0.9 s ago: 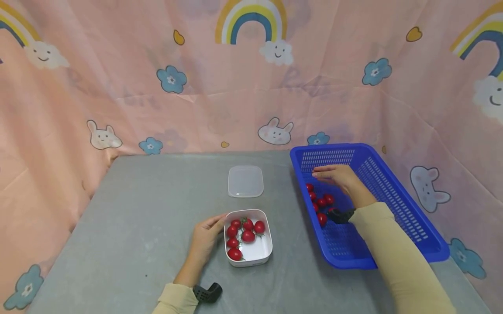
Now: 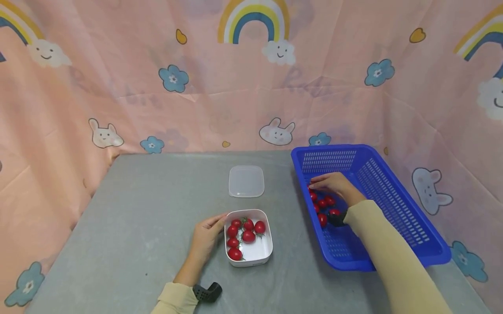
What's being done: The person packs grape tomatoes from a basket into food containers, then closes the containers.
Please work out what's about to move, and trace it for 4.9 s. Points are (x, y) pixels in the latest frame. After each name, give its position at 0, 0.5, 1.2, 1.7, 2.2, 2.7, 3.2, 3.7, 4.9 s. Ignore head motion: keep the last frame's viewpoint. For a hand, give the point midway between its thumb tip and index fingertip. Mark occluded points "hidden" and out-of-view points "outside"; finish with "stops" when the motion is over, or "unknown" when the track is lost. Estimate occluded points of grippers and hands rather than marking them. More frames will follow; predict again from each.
red grape tomato: (310, 188) (311, 186) (314, 171) (306, 166) (276, 183) (256, 209) (251, 227) (248, 236) (247, 241)
right hand: (316, 183) (314, 186) (321, 167) (313, 164) (284, 181) (265, 204) (258, 223) (254, 234) (253, 241)

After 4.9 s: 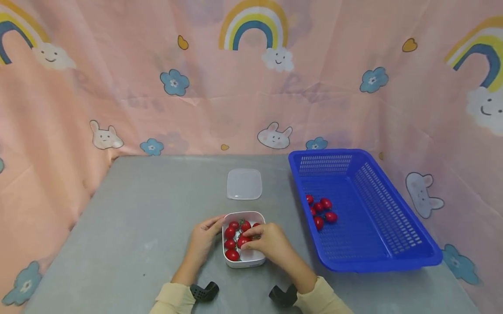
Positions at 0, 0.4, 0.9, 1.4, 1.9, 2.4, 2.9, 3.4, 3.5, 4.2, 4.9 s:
red grape tomato: (244, 242) (244, 243) (251, 252) stops
red grape tomato: (325, 204) (325, 204) (325, 204) (325, 204) (325, 204) (325, 204) (325, 204) (325, 204) (326, 204) (326, 193) (312, 182)
right hand: (250, 242) (250, 243) (251, 235) (286, 206) (322, 178) (329, 183) (331, 193) (331, 198) (331, 200) (332, 191) (318, 179)

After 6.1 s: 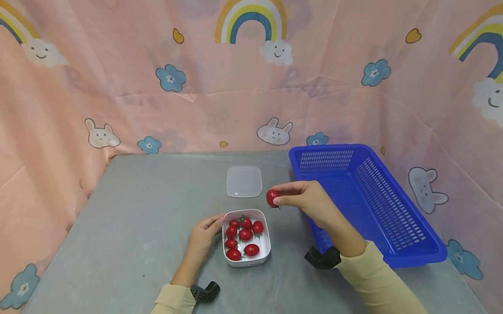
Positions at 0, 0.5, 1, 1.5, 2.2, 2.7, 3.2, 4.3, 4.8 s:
red grape tomato: (273, 198) (263, 204) (250, 215) (245, 229) (242, 237) (242, 246) stops
right hand: (281, 193) (271, 199) (257, 210) (250, 225) (247, 235) (248, 229) (282, 191) (320, 176) (320, 187)

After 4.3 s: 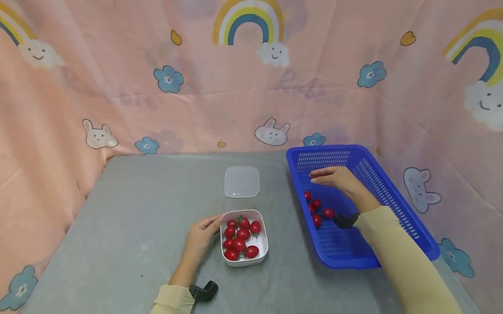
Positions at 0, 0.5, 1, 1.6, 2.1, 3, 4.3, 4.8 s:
red grape tomato: (307, 196) (307, 196) (307, 195) (307, 194) (313, 175) (283, 174) (245, 210) (240, 226)
right hand: (317, 177) (317, 187) (313, 191) (310, 191) (320, 171) (291, 169) (252, 205) (247, 223)

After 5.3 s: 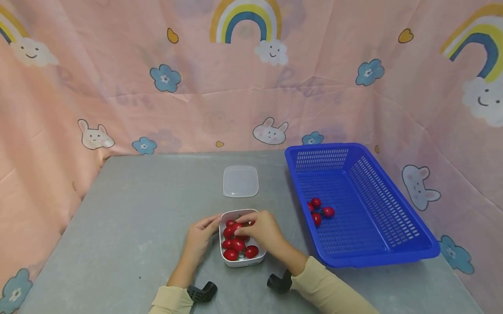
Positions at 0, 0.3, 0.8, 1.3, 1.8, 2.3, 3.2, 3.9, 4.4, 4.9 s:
red grape tomato: (316, 203) (316, 203) (316, 203) (316, 203) (316, 203) (316, 203) (316, 203) (317, 201) (319, 191) (307, 175)
right hand: (243, 227) (242, 227) (247, 213) (281, 182) (309, 171) (319, 175) (319, 193) (319, 199) (322, 188) (314, 172)

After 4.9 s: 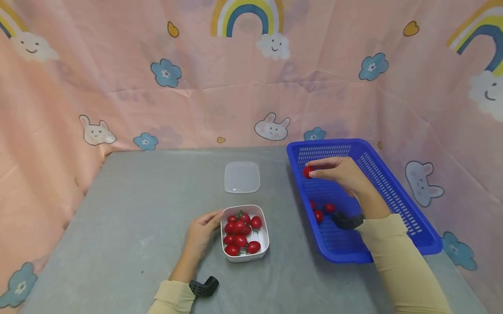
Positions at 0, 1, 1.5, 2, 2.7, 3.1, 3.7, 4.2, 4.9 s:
red grape tomato: (309, 172) (267, 196) (253, 216) (251, 232) (252, 236) stops
right hand: (316, 168) (273, 193) (259, 213) (255, 230) (256, 228) (290, 196) (329, 186) (333, 199) (333, 205)

